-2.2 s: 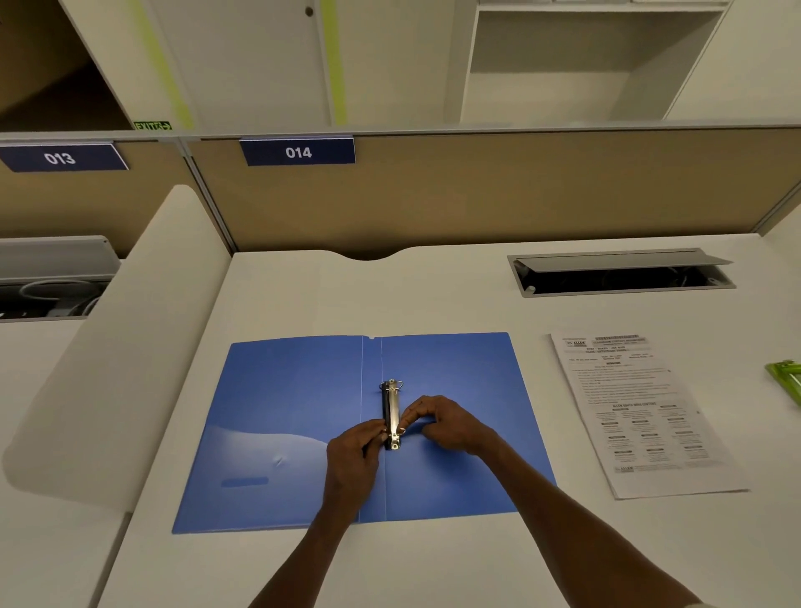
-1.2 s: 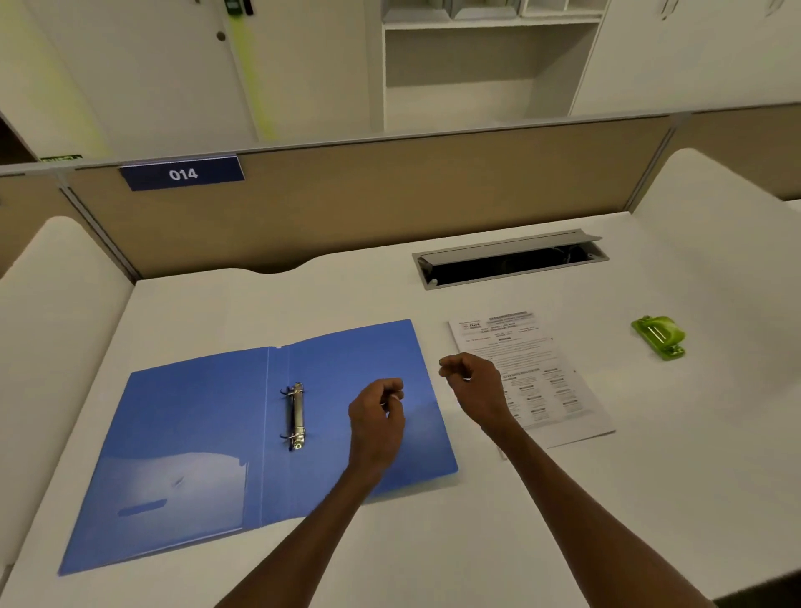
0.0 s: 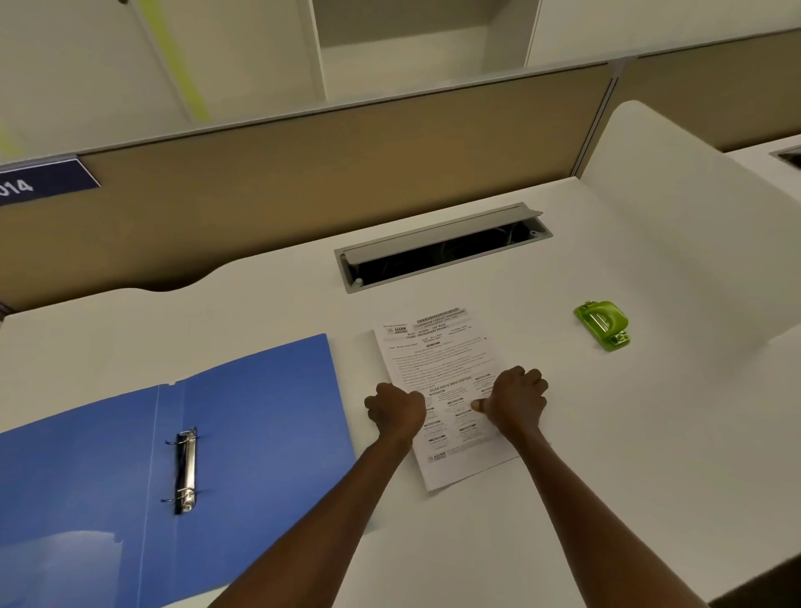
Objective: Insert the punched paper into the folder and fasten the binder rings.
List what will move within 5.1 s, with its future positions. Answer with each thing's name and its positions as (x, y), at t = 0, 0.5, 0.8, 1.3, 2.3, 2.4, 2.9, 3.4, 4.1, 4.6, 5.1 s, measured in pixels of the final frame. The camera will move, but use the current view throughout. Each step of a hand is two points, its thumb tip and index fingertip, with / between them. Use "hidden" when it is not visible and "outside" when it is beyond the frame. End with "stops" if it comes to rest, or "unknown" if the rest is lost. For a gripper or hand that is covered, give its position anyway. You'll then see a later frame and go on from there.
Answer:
stack of punched printed papers: (444, 391) (447, 390) (449, 392) (456, 369) (460, 310) (453, 301) (438, 325) (421, 295) (298, 393) (258, 436) (250, 444)
left hand: (414, 397)/(399, 395) (425, 390)/(424, 386) (418, 389)/(407, 381) (408, 372)/(405, 360) (382, 309)/(395, 308) (381, 294)/(396, 289) (433, 283)/(437, 275) (323, 304)/(285, 269) (210, 390)/(218, 386) (180, 437)/(186, 436) (175, 436)/(181, 433)
right hand: (469, 404)/(517, 383) (471, 406)/(517, 384) (470, 406)/(518, 384) (480, 363)/(501, 350) (485, 323)/(541, 296) (487, 308)/(565, 265) (443, 289)/(458, 272) (454, 286)/(461, 272) (327, 386)/(338, 371) (284, 416)/(295, 399) (276, 423)/(283, 405)

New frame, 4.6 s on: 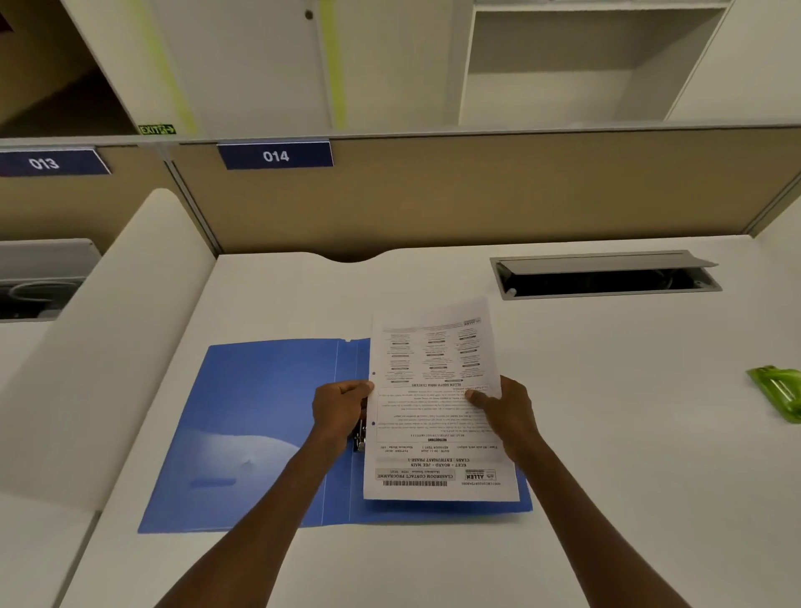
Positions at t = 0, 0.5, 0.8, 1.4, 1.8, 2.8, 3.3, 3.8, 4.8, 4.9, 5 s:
stack of punched printed papers: (436, 404) (423, 409) (423, 407) (426, 409) (427, 409) (428, 418) stops
left hand: (370, 386)/(372, 387) (362, 384)/(363, 384) (362, 382)/(362, 383) (370, 415)/(368, 411) (369, 424)/(368, 418) (350, 409)/(350, 413) (343, 432)/(348, 426) (346, 433)/(352, 431) (350, 431)/(353, 431) (350, 436)/(353, 430) (351, 444)/(348, 435)
right hand: (468, 392)/(472, 380) (453, 397)/(459, 383) (455, 396)/(461, 384) (456, 397)/(466, 386) (458, 396)/(469, 384) (477, 404)/(491, 395) (389, 419)/(386, 421) (376, 434)/(376, 433) (367, 437)/(376, 440) (372, 436)/(377, 435) (387, 434)/(390, 434)

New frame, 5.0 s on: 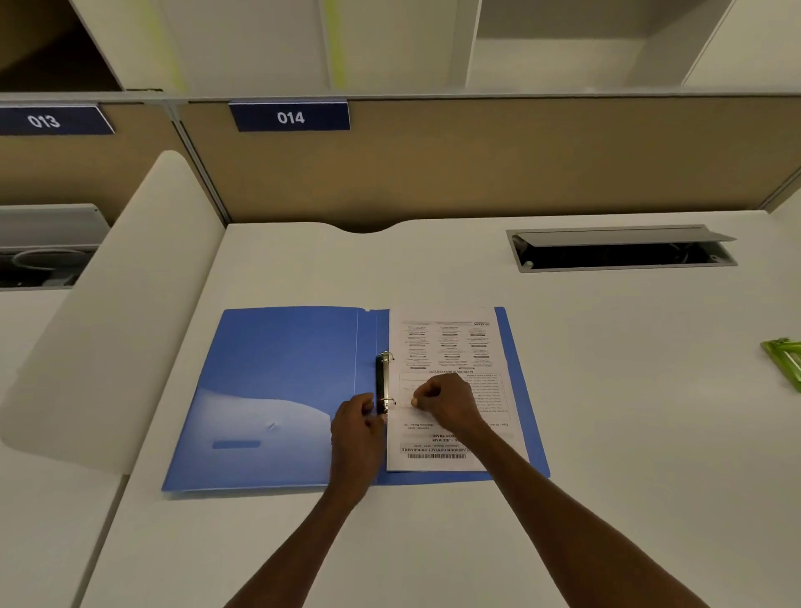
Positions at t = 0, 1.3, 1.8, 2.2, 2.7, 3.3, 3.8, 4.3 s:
stack of punched printed papers: (451, 385) (449, 388) (448, 387) (446, 386) (446, 388) (444, 387) (438, 385) (388, 393)
left hand: (379, 410)/(375, 402) (402, 450)/(393, 447) (449, 430)/(421, 414) (487, 407)/(484, 410) (481, 414)/(468, 405) (470, 409)/(458, 400) (411, 387)/(408, 380) (269, 398)/(267, 404)
right hand: (413, 401)/(416, 401) (522, 435)/(519, 442) (512, 422)/(509, 423) (484, 420)/(490, 404) (453, 423)/(472, 399) (449, 419)/(469, 398) (484, 433)/(515, 424) (510, 434)/(520, 426)

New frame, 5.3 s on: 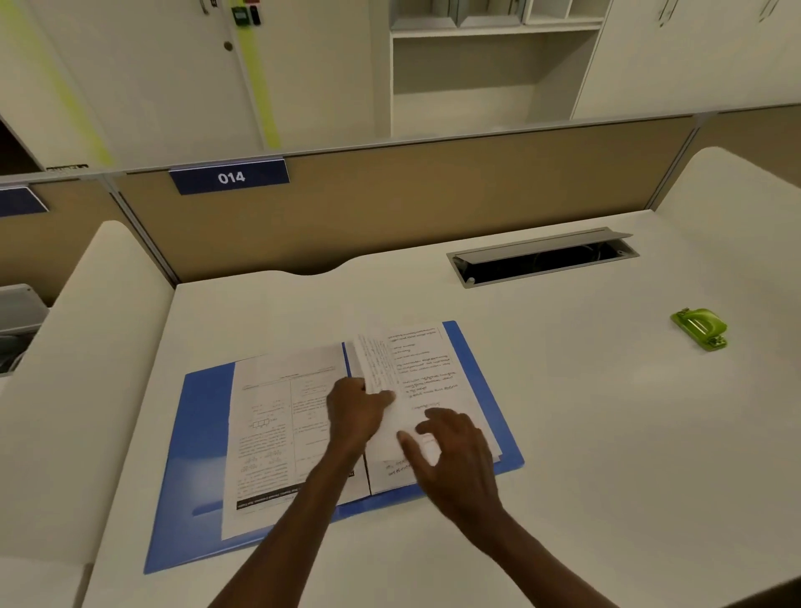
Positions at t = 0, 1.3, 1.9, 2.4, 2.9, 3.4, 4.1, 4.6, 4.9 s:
stack of punched printed papers: (360, 420) (355, 421) (359, 414) (352, 419) (352, 418) (355, 412) (353, 419) (350, 418) (299, 427)
left hand: (391, 391)/(381, 384) (397, 391)/(392, 406) (335, 397)/(328, 402) (227, 440)/(222, 445) (353, 385)/(350, 400) (332, 391)/(325, 387) (231, 458)/(209, 457) (371, 371)/(368, 386) (356, 355)/(351, 369)
right hand: (402, 436)/(416, 427) (455, 412)/(461, 412) (450, 429)/(477, 417) (463, 435)/(478, 432) (447, 406)/(447, 408) (411, 423)/(431, 410) (441, 445)/(481, 424) (446, 395)/(448, 400) (332, 443)/(346, 424)

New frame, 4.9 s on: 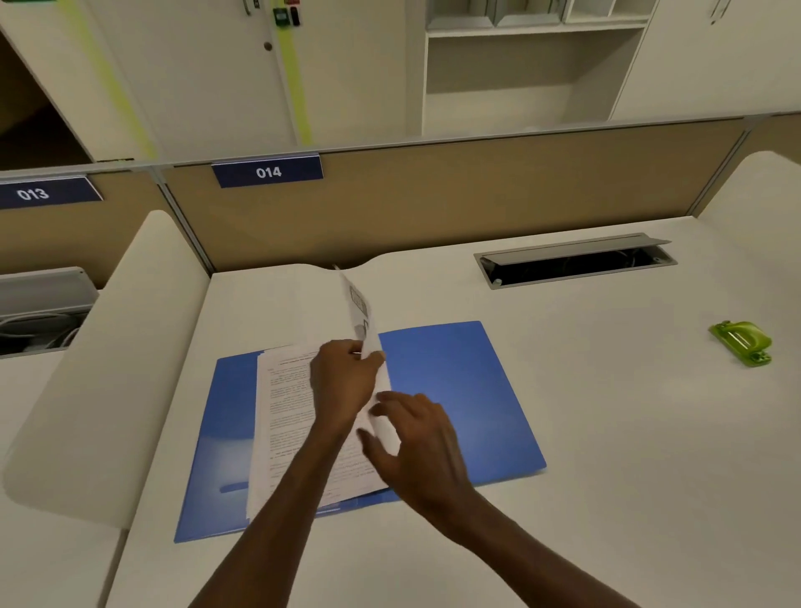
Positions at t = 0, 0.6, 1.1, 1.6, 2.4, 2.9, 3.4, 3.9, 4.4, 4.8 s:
stack of punched printed papers: (325, 414) (314, 426) (320, 426) (319, 425) (375, 384) (433, 388) (434, 398) (440, 400) stops
left hand: (384, 348)/(378, 361) (267, 417)/(252, 435) (285, 407)/(264, 438) (272, 413)/(263, 433) (371, 330)/(363, 331) (460, 338)/(449, 356) (376, 396)/(374, 406) (384, 401)/(379, 400) (375, 402)/(363, 413) (384, 406)/(369, 409)
right hand: (358, 431)/(372, 414) (441, 458)/(456, 429) (440, 460)/(455, 431) (441, 461)/(456, 429) (440, 460)/(455, 429) (486, 422)/(481, 425) (488, 426)/(499, 415) (498, 420)/(503, 412) (453, 444)/(455, 410) (456, 446)/(459, 410)

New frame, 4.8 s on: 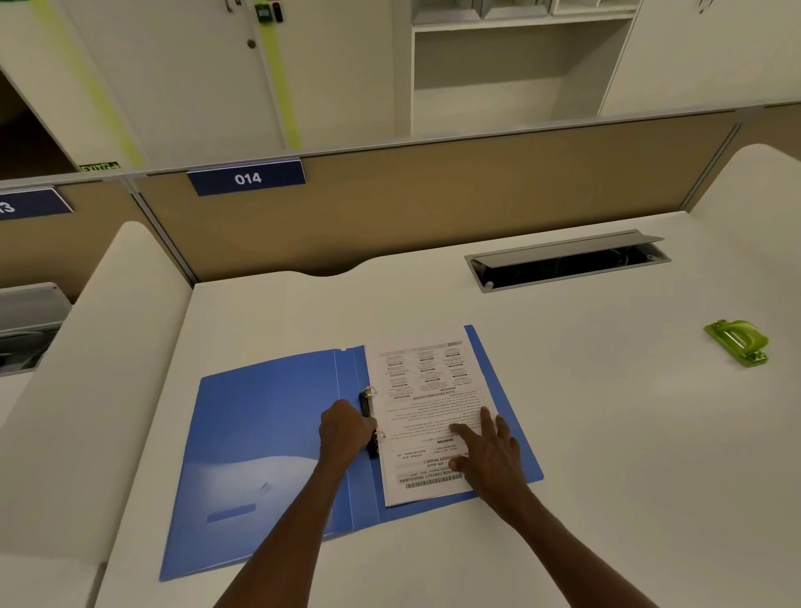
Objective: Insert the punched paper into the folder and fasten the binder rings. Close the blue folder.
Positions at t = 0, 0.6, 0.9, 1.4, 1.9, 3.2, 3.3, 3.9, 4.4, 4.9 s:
left hand: (375, 421)/(360, 425) (377, 405)/(379, 419) (363, 407)/(372, 421) (366, 418)/(370, 428) (383, 431)/(385, 430) (376, 435)/(376, 434) (376, 431)/(379, 432) (250, 454)/(233, 445) (194, 457)/(170, 474) (231, 355)/(178, 352)
right hand: (451, 461)/(453, 422) (450, 459)/(462, 417) (432, 438)/(434, 409) (394, 451)/(395, 418) (389, 440)/(396, 425) (404, 470)/(401, 461) (403, 461)/(399, 453) (469, 438)/(491, 422) (480, 430)/(513, 413) (492, 426)/(512, 420)

